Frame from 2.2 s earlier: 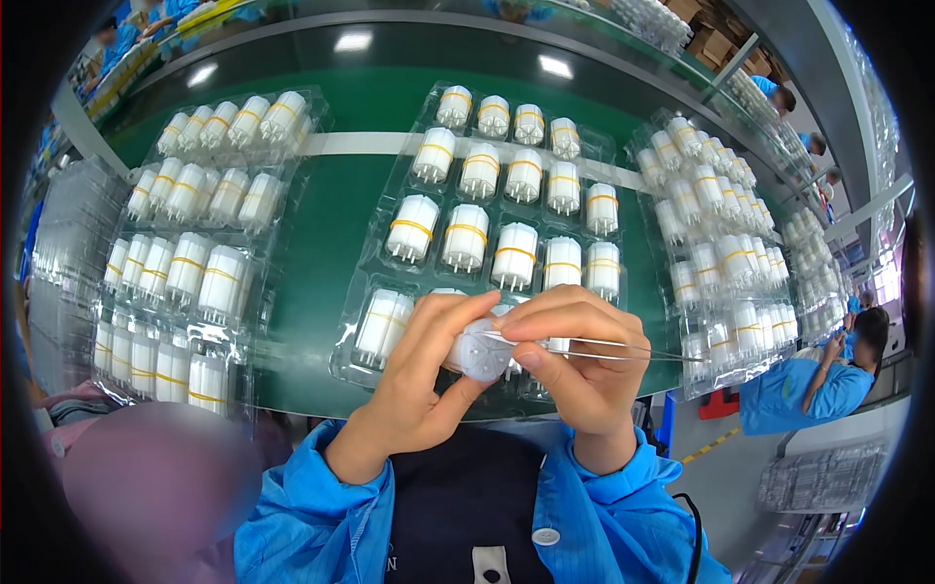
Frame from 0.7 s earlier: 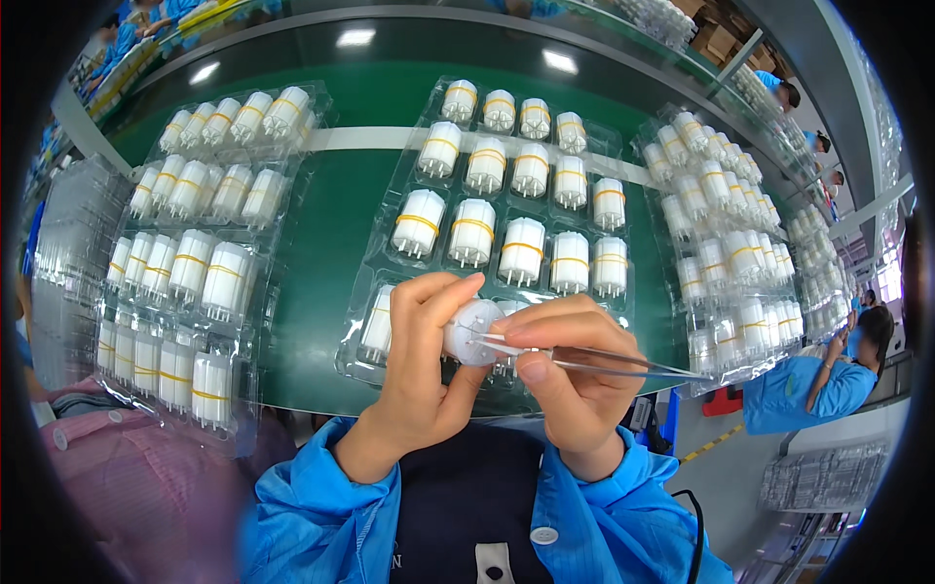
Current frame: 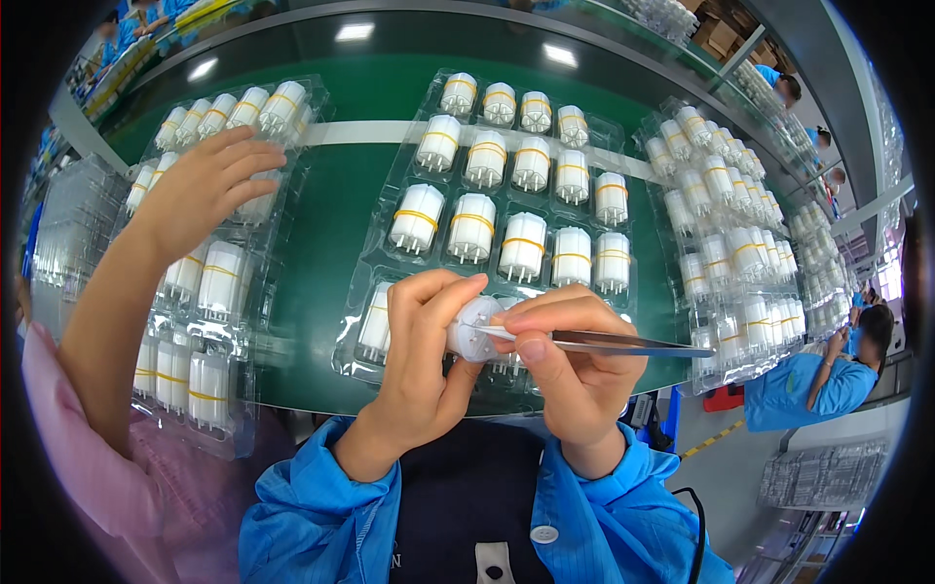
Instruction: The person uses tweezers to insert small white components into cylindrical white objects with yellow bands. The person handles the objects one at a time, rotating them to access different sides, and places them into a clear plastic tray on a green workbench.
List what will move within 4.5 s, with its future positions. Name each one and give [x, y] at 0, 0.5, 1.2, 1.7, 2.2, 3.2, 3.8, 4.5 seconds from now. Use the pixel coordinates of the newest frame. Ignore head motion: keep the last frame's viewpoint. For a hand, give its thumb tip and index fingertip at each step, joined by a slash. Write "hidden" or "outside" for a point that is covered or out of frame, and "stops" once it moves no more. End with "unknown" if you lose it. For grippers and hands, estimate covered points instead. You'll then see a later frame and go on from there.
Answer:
metal tweezers: [596, 343] [594, 346] [595, 338] [607, 336] [618, 315] [722, 330] [679, 317] [697, 226]
white cylinder with yellow band: [475, 328] [483, 328] [484, 339] [484, 343] [484, 348] [658, 341] [619, 126] [644, 137]
left hand: [479, 345]/[479, 279] [482, 345]/[489, 274] [489, 362]/[494, 281] [492, 362]/[494, 288] [490, 363]/[495, 287] [567, 373]/[590, 297] [615, 158]/[601, 112] [566, 237]/[542, 164]
right hand: [509, 342]/[513, 320] [505, 344]/[508, 328] [519, 342]/[520, 317] [525, 336]/[525, 320] [577, 316]/[564, 301] [684, 312]/[687, 295] [640, 299]/[650, 291] [669, 235]/[664, 221]

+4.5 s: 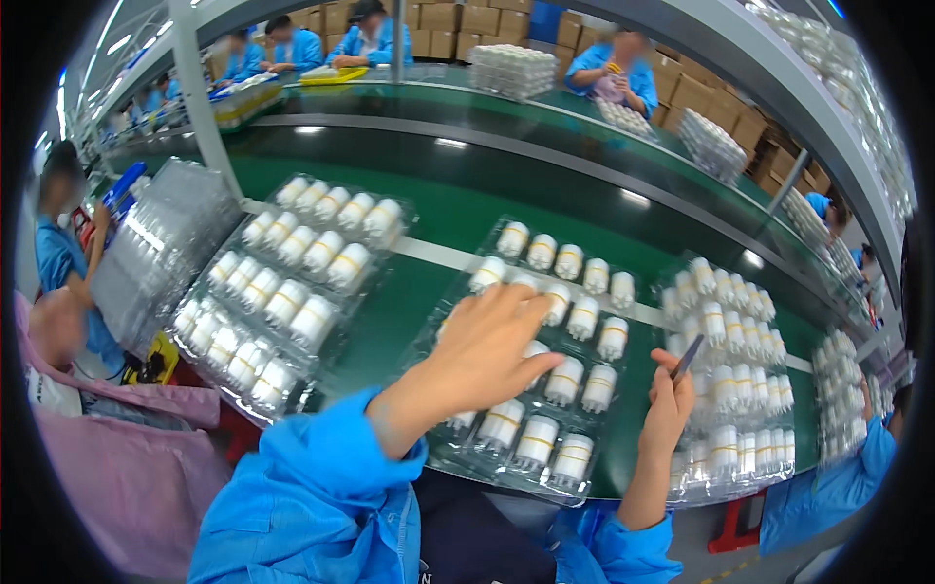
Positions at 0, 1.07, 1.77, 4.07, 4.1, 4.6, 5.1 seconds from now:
metal tweezers: [684, 362] hidden [416, 188] hidden hidden hidden [810, 489]
white cylinder with yellow band: [622, 289] [585, 261] [364, 172] [372, 200] stops
white cylinder with yellow band: [723, 450] [723, 450] [723, 450] [723, 450] [723, 450] [723, 450] [696, 448]
clear plastic tray of white cylinders: [529, 350] [492, 349] [270, 273] [283, 271] stops
left hand: [550, 358]/[545, 305] [365, 402]/[351, 343] [165, 306]/[159, 268] [716, 326]/[711, 301] [704, 327]/[692, 304] [700, 338]/[670, 305] [689, 319]/[677, 277]
right hand: [657, 370]/[655, 357] [632, 286]/[625, 283] [376, 195]/[381, 200] [799, 476]/[797, 471] [795, 473]/[792, 469] [785, 464]/[780, 465] [802, 469]/[801, 464]

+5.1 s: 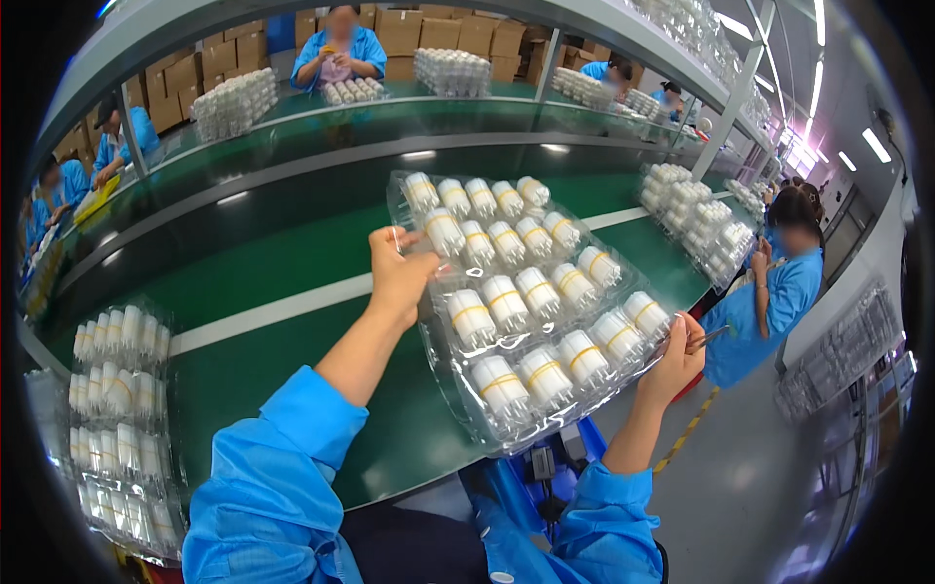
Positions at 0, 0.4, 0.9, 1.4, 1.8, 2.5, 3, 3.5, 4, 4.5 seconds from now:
metal tweezers: [707, 336] [630, 390] [458, 431] [461, 451] [402, 413] [353, 408] [291, 455] [298, 447] [301, 464] [303, 467]
white cylinder with yellow band: [500, 387] [320, 465] [267, 471] [256, 473] [261, 476] [253, 467] [276, 466] stops
clear plastic tray of white cylinders: [519, 289] [363, 334] [286, 383] [276, 384] stops
left hand: [432, 261]/[401, 229] [264, 314]/[238, 275] [232, 362]/[205, 331] [272, 483]/[236, 450] [281, 493]/[253, 464] [270, 485]/[233, 441] [292, 477]/[256, 435] [296, 481]/[259, 439] stops
right hand: [681, 322]/[676, 318] [585, 360]/[583, 347] [440, 425]/[454, 409] [467, 421]/[446, 414] [420, 368]/[398, 396] [348, 409]/[343, 393] [283, 472]/[268, 450] [283, 464]/[277, 450] [284, 486]/[272, 461] [284, 481]/[271, 464]

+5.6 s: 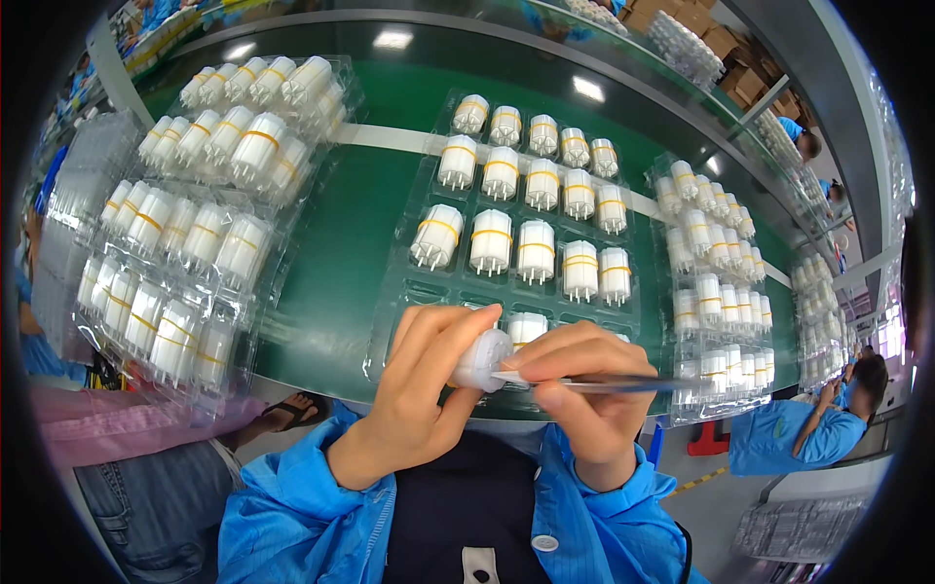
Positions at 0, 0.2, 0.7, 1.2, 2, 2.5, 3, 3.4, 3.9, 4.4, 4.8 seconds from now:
metal tweezers: [596, 383] [603, 368] [598, 357] [594, 354] [602, 383] [596, 386] [586, 385] [585, 379] [582, 380] [576, 394] [587, 385]
white cylinder with yellow band: [482, 361] [479, 358] [476, 360] [474, 359] [475, 364] [467, 359] [464, 358] [465, 355] [464, 354] [461, 354] [466, 371]
left hand: [472, 375]/[495, 307] [469, 374]/[491, 305] [462, 371]/[489, 306] [465, 364]/[485, 307] [473, 380]/[490, 318] [475, 374]/[470, 323] [466, 372]/[469, 326] [467, 371]/[469, 325] [465, 363]/[464, 321] [463, 371]/[475, 323] [479, 400]/[477, 333]
right hand: [530, 387]/[526, 366] [540, 378]/[535, 357] [541, 371]/[532, 353] [537, 368]/[531, 350] [549, 387]/[543, 361] [530, 389]/[529, 360] [518, 386]/[519, 361] [521, 381]/[522, 356] [512, 380]/[514, 356] [498, 379]/[496, 360] [521, 397]/[520, 361]

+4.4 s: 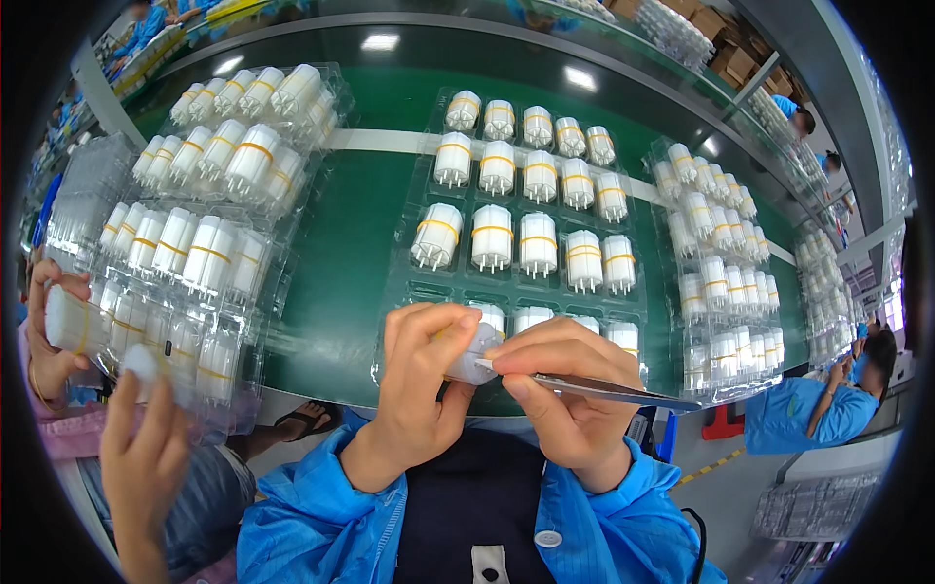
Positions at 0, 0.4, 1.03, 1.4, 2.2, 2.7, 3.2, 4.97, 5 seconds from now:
metal tweezers: [587, 387] [598, 378] [600, 382] [602, 374] [590, 376] [587, 385] [580, 346] [576, 387] [571, 376]
white cylinder with yellow band: [469, 353] [475, 370] [479, 373] [479, 373] [469, 352] [467, 351] [462, 351] [474, 347] [473, 351]
left hand: [472, 370]/[481, 321] [490, 398]/[484, 331] [492, 403]/[488, 335] [489, 400]/[488, 336] [485, 374]/[475, 317] [478, 376]/[475, 319] [496, 375]/[456, 311] [460, 369]/[481, 300] [464, 375]/[482, 303]
right hand: [507, 376]/[504, 357] [532, 393]/[529, 357] [530, 390]/[526, 365] [528, 378]/[528, 360] [519, 376]/[516, 351] [503, 375]/[503, 355] [555, 362]/[541, 331] [499, 381]/[495, 360] [506, 379]/[503, 357]

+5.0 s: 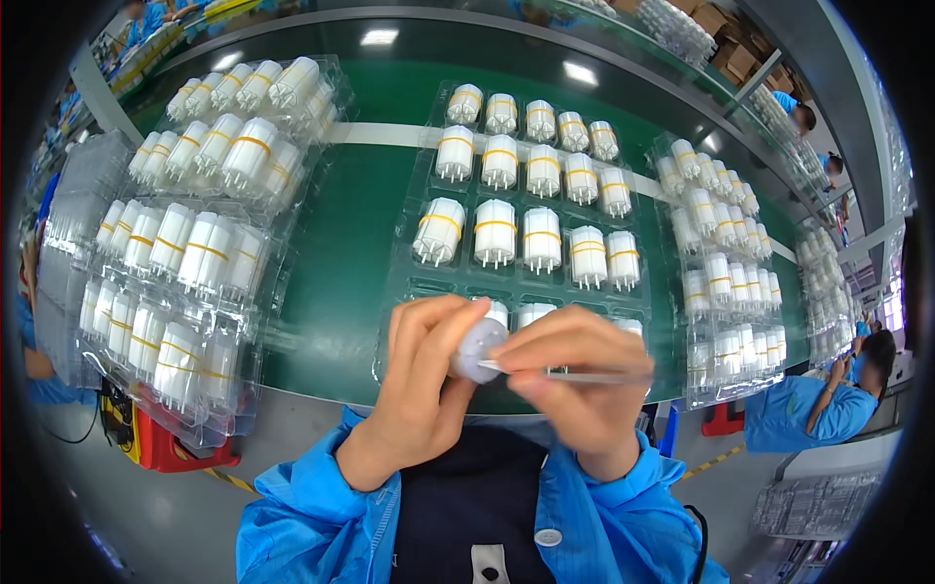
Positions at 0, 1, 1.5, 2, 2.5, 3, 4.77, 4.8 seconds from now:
metal tweezers: [577, 375] [600, 365] [644, 351] [596, 372] [586, 377] [579, 410] [582, 381] [582, 381]
right hand: [511, 379]/[508, 356] [523, 370]/[525, 355] [575, 374]/[578, 336] [519, 375]/[522, 346] [515, 377]/[519, 352] [502, 394]/[513, 368] [510, 381]/[508, 363] [508, 380]/[506, 362]

